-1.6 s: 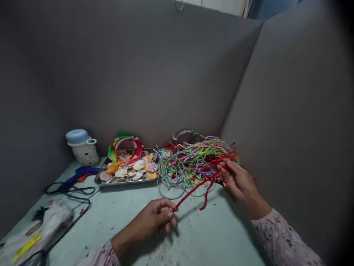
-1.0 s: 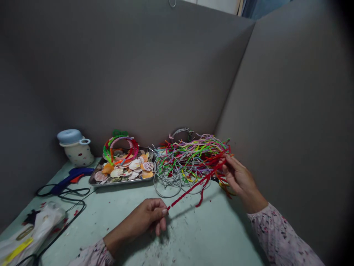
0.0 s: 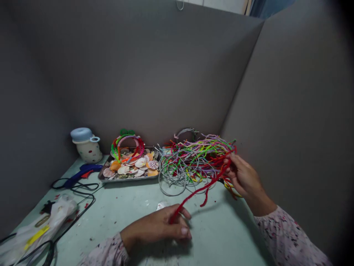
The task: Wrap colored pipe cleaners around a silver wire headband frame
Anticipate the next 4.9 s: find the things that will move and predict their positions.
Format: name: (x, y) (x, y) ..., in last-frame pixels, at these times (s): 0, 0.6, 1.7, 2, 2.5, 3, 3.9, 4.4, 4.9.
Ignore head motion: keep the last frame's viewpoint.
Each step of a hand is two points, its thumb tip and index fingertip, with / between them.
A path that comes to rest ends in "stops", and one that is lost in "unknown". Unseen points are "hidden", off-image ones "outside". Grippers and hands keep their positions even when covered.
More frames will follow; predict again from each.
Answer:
red pipe cleaner: (194, 194) (153, 174) (169, 170) (167, 171) (162, 176) (162, 166) (167, 174) (161, 174) (167, 186)
bunch of silver wire headband frames: (174, 175) (171, 172) (188, 171) (186, 170) (179, 173) (180, 170) (187, 175) (182, 177) (187, 180)
left hand: (190, 231)/(191, 221) (157, 171)/(160, 179) (181, 162)/(175, 156) (178, 164)/(175, 164) (168, 162)/(172, 168) (172, 160)/(177, 165) (178, 166)/(184, 173) (171, 162)/(173, 168) (181, 169)/(180, 177)

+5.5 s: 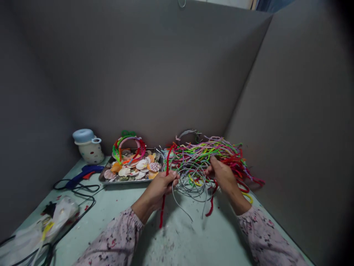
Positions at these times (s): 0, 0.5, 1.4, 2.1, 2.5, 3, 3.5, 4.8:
red pipe cleaner: (166, 183) (164, 182) (167, 178) (162, 182) (161, 179) (162, 185) (166, 186) (161, 174)
left hand: (181, 172)/(180, 179) (176, 171)/(181, 179) (175, 177)/(174, 180) (173, 174)/(174, 171) (169, 169)/(173, 171) (170, 176)/(177, 174) (176, 177)/(182, 177) (172, 167)/(174, 170)
right hand: (209, 158)/(207, 169) (197, 167)/(197, 171) (195, 170)/(196, 174) (199, 166)/(196, 166) (202, 164)/(199, 164) (217, 157)/(214, 157) (215, 160)/(211, 162) (211, 161)/(206, 159)

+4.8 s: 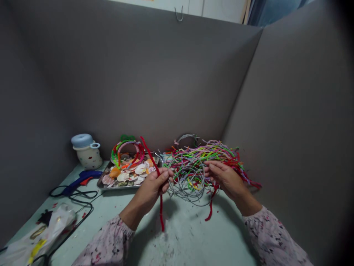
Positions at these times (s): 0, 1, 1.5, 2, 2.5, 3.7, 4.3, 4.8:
red pipe cleaner: (160, 180) (154, 176) (172, 182) (160, 185) (141, 173) (181, 188) (132, 161) (149, 178)
bunch of silver wire headband frames: (187, 183) (186, 179) (187, 180) (188, 176) (172, 178) (188, 183) (145, 166) (168, 177)
left hand: (171, 172)/(173, 175) (166, 170)/(169, 171) (185, 188)/(187, 190) (175, 173)/(178, 176) (155, 159)/(159, 161) (190, 191)/(193, 194) (147, 157)/(149, 158) (160, 165)/(163, 171)
right hand: (209, 166)/(204, 164) (202, 160)/(201, 163) (190, 170)/(187, 168) (188, 177)/(184, 172) (195, 178)/(191, 179) (198, 164)/(196, 171) (162, 188)/(166, 184) (186, 174)/(186, 176)

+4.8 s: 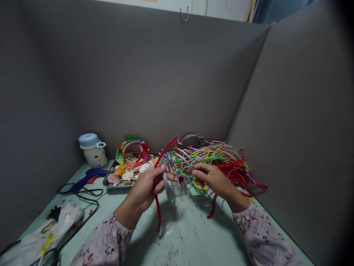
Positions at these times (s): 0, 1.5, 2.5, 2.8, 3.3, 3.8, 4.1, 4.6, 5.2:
red pipe cleaner: (155, 177) (173, 187) (146, 169) (157, 177) (173, 185) (152, 170) (153, 170) (177, 187) (158, 174)
bunch of silver wire headband frames: (173, 176) (182, 187) (161, 169) (170, 170) (183, 184) (169, 167) (164, 170) (185, 187) (168, 182)
left hand: (165, 164)/(168, 170) (187, 192)/(181, 203) (160, 162)/(161, 169) (172, 170)/(172, 177) (187, 180)/(188, 190) (161, 160)/(163, 166) (167, 164)/(166, 173) (193, 185)/(191, 194) (172, 173)/(169, 185)
right hand: (191, 173)/(190, 175) (193, 170)/(194, 177) (193, 190)/(195, 195) (202, 162)/(204, 171) (192, 163)/(191, 171) (195, 209)/(194, 207) (197, 180)/(199, 183) (195, 165)/(197, 168) (196, 185)/(190, 185)

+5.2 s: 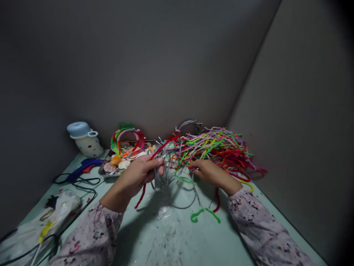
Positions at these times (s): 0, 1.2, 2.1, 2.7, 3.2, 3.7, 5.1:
red pipe cleaner: (150, 161) (140, 157) (157, 171) (150, 168) (146, 164) (152, 166) (162, 174)
bunch of silver wire headband frames: (161, 168) (155, 166) (167, 180) (165, 179) (161, 171) (163, 174) (175, 183)
left hand: (166, 159)/(163, 172) (156, 155)/(153, 167) (175, 174)/(172, 180) (168, 170)/(162, 180) (163, 164)/(159, 171) (170, 167)/(166, 175) (179, 182)/(170, 186)
right hand: (194, 172)/(188, 171) (186, 178)/(187, 179) (186, 179)/(184, 179) (199, 176)/(196, 173) (201, 181)/(199, 181) (199, 175)/(191, 175) (198, 161)/(199, 166)

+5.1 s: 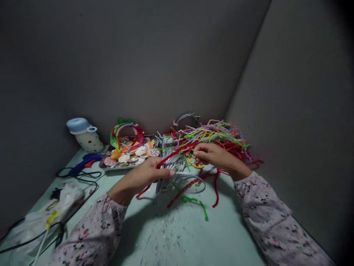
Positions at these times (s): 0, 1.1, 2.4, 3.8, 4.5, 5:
red pipe cleaner: (159, 166) (158, 164) (158, 157) stops
bunch of silver wire headband frames: (171, 173) (169, 180) (180, 171) stops
left hand: (175, 172)/(167, 176) (167, 180)/(166, 183) (170, 163)/(169, 165) (166, 164)/(166, 167) stops
right hand: (194, 153)/(195, 158) (173, 181)/(166, 155) (182, 153)/(182, 155) (181, 152)/(184, 158) stops

